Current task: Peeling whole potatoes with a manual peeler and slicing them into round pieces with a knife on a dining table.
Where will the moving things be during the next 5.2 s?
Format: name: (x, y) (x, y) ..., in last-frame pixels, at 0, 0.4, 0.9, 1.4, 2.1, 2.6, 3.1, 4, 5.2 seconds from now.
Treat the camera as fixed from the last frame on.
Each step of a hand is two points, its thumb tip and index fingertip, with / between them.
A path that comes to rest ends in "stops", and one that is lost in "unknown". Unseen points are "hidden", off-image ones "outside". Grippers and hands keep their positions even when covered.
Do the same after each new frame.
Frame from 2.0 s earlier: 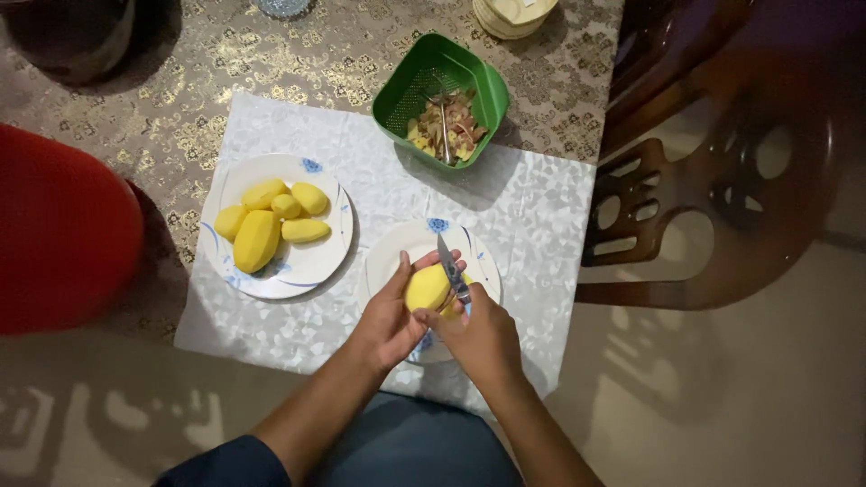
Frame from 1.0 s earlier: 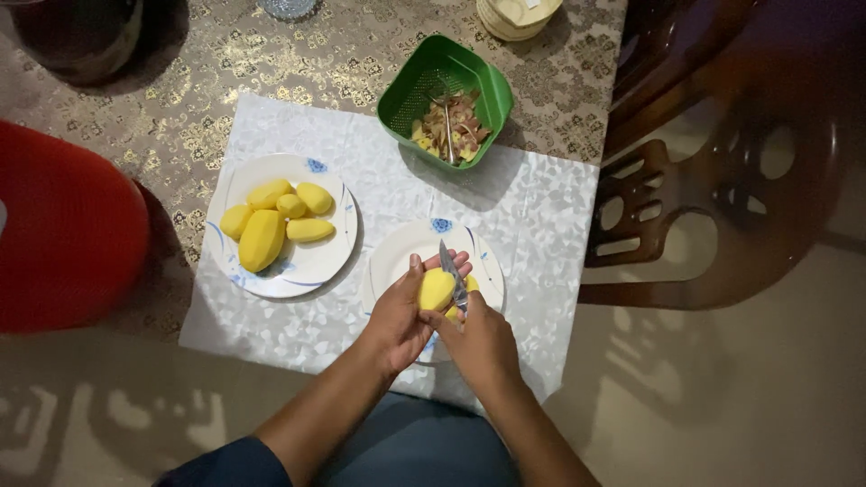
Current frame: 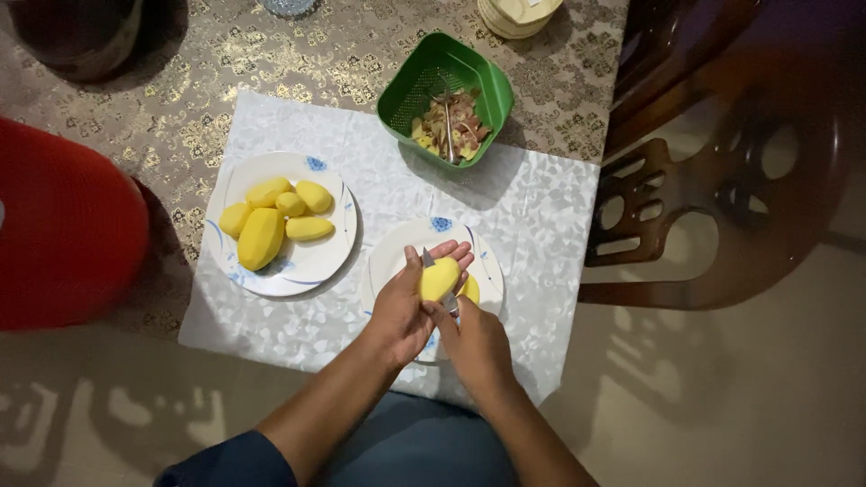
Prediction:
blue-handled knife: (444, 289) (442, 296) (437, 305) (439, 306) (443, 315) (434, 313) (437, 321) (476, 331) (510, 314)
small peeled potato piece: (438, 279) (433, 275) (429, 275) (429, 276) (425, 280) (416, 279) (410, 276) (439, 306) (427, 308)
left hand: (404, 245)/(455, 243) (383, 243)/(453, 240) (364, 244)/(449, 241) (365, 246)/(448, 242) (405, 235)/(425, 264) (396, 229)/(412, 257) (382, 221)/(397, 253) (438, 279)/(436, 294) (419, 323)/(410, 302)
right hand: (429, 305)/(454, 319) (429, 301)/(453, 328) (425, 297)/(450, 333) (426, 295)/(447, 332) (428, 307)/(452, 344) (414, 309)/(432, 347) (414, 322)/(437, 349) (450, 316)/(452, 315) (490, 330)/(490, 318)

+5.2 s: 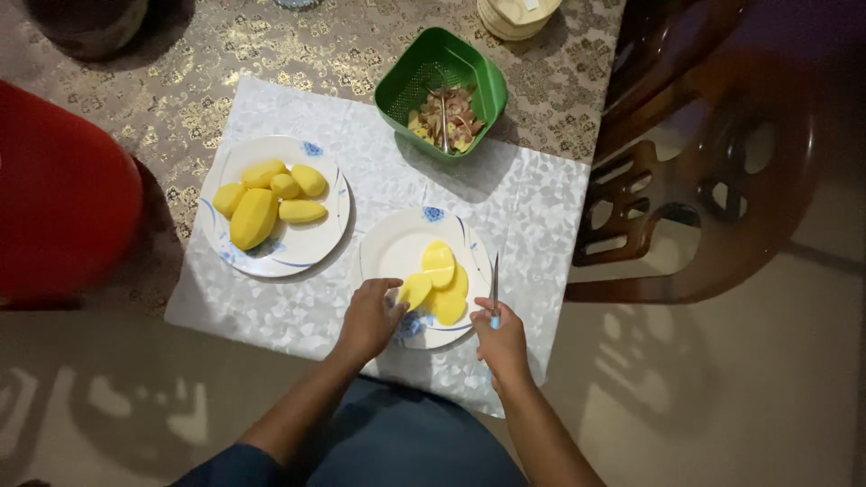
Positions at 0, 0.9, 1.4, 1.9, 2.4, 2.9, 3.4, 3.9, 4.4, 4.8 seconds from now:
blue-handled knife: (495, 300) (405, 270) (405, 265) (395, 253) (405, 236) (419, 239) (407, 252) (407, 262) stops
small peeled potato piece: (414, 291) (401, 285) (394, 282) hidden hidden hidden hidden hidden hidden hidden
large peeled potato: (253, 218) (277, 204) (262, 202) (256, 223) (363, 254) (377, 254) (373, 252) (376, 242) (379, 244) (383, 241)
left hand: (405, 305)/(398, 284) (291, 242)/(277, 193) (272, 238)/(264, 186) (229, 175)/(285, 189) (365, 218)/(404, 233) (381, 219)/(415, 240) (373, 211)/(406, 221) (372, 205)/(400, 216) (379, 208)/(407, 219) (381, 204)/(408, 221)
right hand: (475, 314)/(475, 304) (395, 300)/(397, 282) (391, 296)/(394, 275) (388, 272)/(381, 257) (350, 288)/(412, 236) (363, 295)/(427, 259) (359, 287)/(419, 256) (365, 283)/(412, 271) (354, 288)/(410, 272) (359, 282)/(406, 271)

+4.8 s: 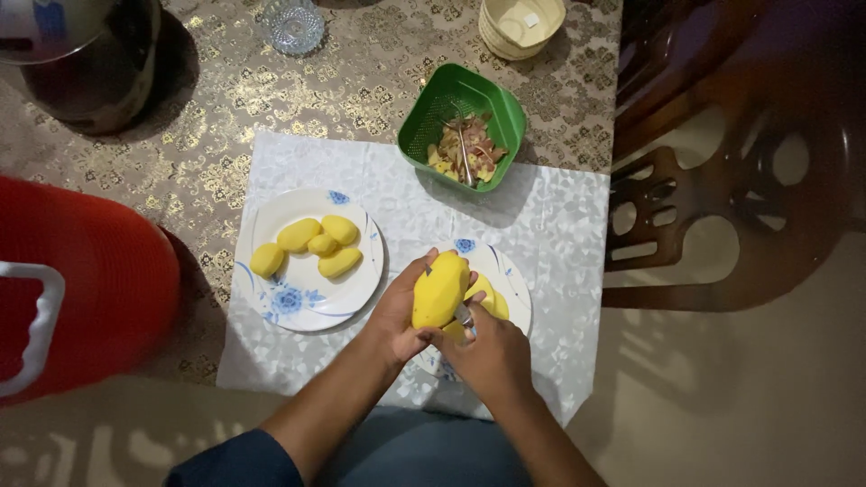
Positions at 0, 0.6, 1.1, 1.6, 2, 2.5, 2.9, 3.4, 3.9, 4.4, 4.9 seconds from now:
blue-handled knife: (461, 313) (462, 320) (453, 326) (448, 326) (461, 324) (482, 304) (496, 313) (460, 288) (464, 288) (462, 293) (462, 302)
large peeled potato: (440, 291) (444, 296) (434, 287) (432, 284) (413, 286) (405, 300) (401, 307) (417, 306) (426, 309) (428, 313) (431, 305)
long oval potato slice: hidden hidden hidden hidden (441, 328) (439, 300) (462, 303) hidden hidden hidden hidden
left hand: (430, 252)/(458, 264) (444, 256)/(477, 275) (427, 240)/(453, 256) (421, 241)/(440, 251) (402, 247)/(419, 255) (396, 265)/(420, 268) (390, 276)/(412, 281) (410, 272)/(437, 274) (418, 274)/(442, 279) (420, 273)/(443, 285) (418, 262)/(454, 275)
right hand: (421, 334)/(461, 313) (426, 335)/(458, 321) (426, 326)/(453, 334) (425, 320)/(439, 334) (419, 335)/(452, 330) (455, 312)/(457, 315) (474, 324)/(475, 316) (419, 347)/(464, 292) (421, 349)/(472, 292) (423, 352)/(477, 297) (421, 343)/(469, 307)

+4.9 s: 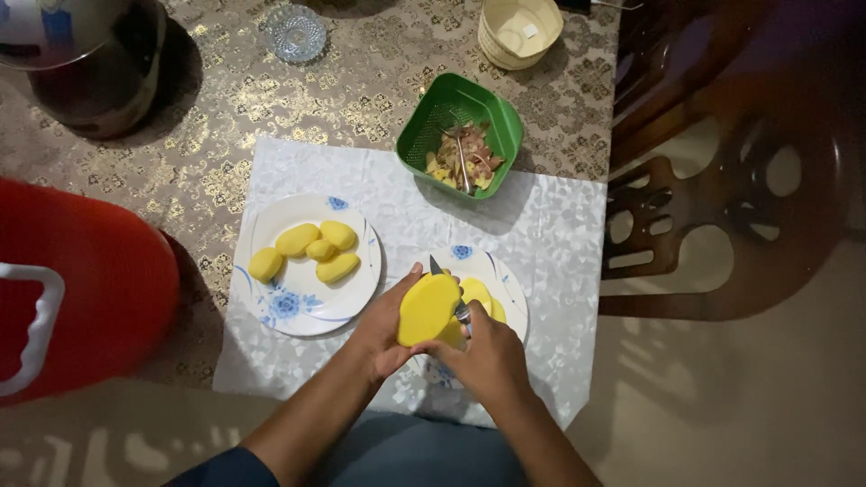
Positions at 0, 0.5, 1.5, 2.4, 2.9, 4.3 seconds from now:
blue-handled knife: (459, 307) (461, 319) (455, 328) (449, 335) hidden (460, 304)
large peeled potato: (428, 310) (433, 305) (431, 304) (433, 291) (421, 280) (419, 304)
left hand: (416, 267)/(451, 280) (420, 260)/(452, 275) (432, 250)/(468, 277) (416, 246)/(444, 253) (401, 243)/(428, 252) (411, 261)/(433, 268)
right hand: (417, 348)/(465, 312) (432, 345)/(461, 320) (408, 357)/(448, 332) (427, 330)/(436, 330) (429, 321)/(436, 354) (429, 331)/(441, 313)

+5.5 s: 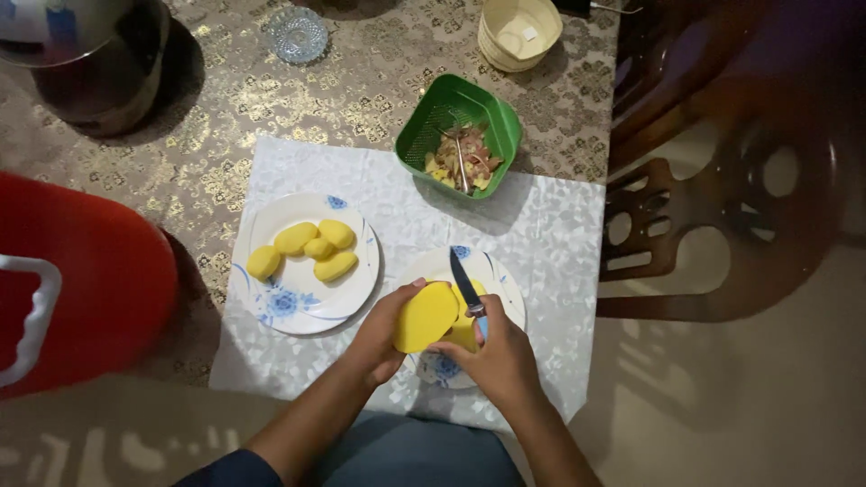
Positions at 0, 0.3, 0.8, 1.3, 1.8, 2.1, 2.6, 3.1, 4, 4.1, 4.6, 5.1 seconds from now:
blue-handled knife: (472, 298) (466, 299) (467, 297) (464, 306) (471, 312) (474, 315) (478, 324) (482, 332) (477, 331) (476, 333) (475, 337) (479, 327)
large peeled potato: (425, 317) (427, 317) (430, 317) (430, 313) (438, 318) (443, 319) (447, 313) (452, 319) (449, 320) (447, 319) (450, 321) (459, 306)
left hand: (418, 283)/(438, 287) (421, 285)/(444, 287) (423, 282)/(448, 283) (418, 280)/(437, 279) (432, 280)/(455, 286) (441, 281)/(461, 293) (441, 276)/(463, 284) (449, 281)/(475, 287) (424, 265)/(477, 283) (423, 265)/(473, 282) (441, 276)/(466, 301) (461, 312)/(455, 288)
right hand: (431, 349)/(476, 306) (429, 352)/(475, 308) (425, 348)/(477, 314) (426, 346)/(472, 314) (414, 364)/(474, 311) (416, 360)/(475, 318) (430, 348)/(473, 323) (431, 355)/(471, 323) (425, 353)/(466, 318) (424, 355)/(464, 327) (425, 359)/(464, 338) (437, 347)/(471, 339)

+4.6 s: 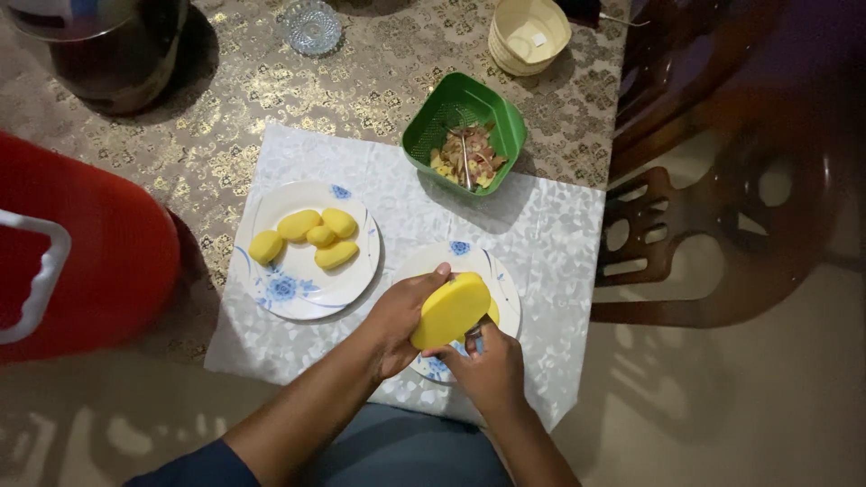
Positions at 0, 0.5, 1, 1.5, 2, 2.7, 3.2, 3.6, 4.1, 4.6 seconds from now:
blue-handled knife: (474, 330) (478, 321) (481, 326) (482, 324) (483, 320) (482, 325) (473, 336) (466, 338) (457, 336) (448, 335)
large peeled potato: (451, 311) (460, 296) (462, 306) (469, 298) (474, 291) (477, 291) (460, 302) (457, 290) (443, 277) (432, 269)
left hand: (443, 266)/(467, 292) (462, 302)/(457, 279) (463, 317)/(457, 298) (472, 306)/(464, 291) (475, 301)/(463, 281) (479, 300)/(467, 280) (454, 231)/(501, 281) (455, 227)/(489, 257) (426, 221)/(452, 238) (425, 235)/(434, 237)
right hand: (424, 348)/(463, 331) (436, 338)/(469, 332) (434, 348)/(474, 321) (444, 335)/(475, 322) (452, 329)/(473, 313) (460, 330)/(468, 314) (423, 347)/(447, 327) (433, 333)/(444, 322) (446, 323)/(439, 349) (458, 297)/(450, 348)

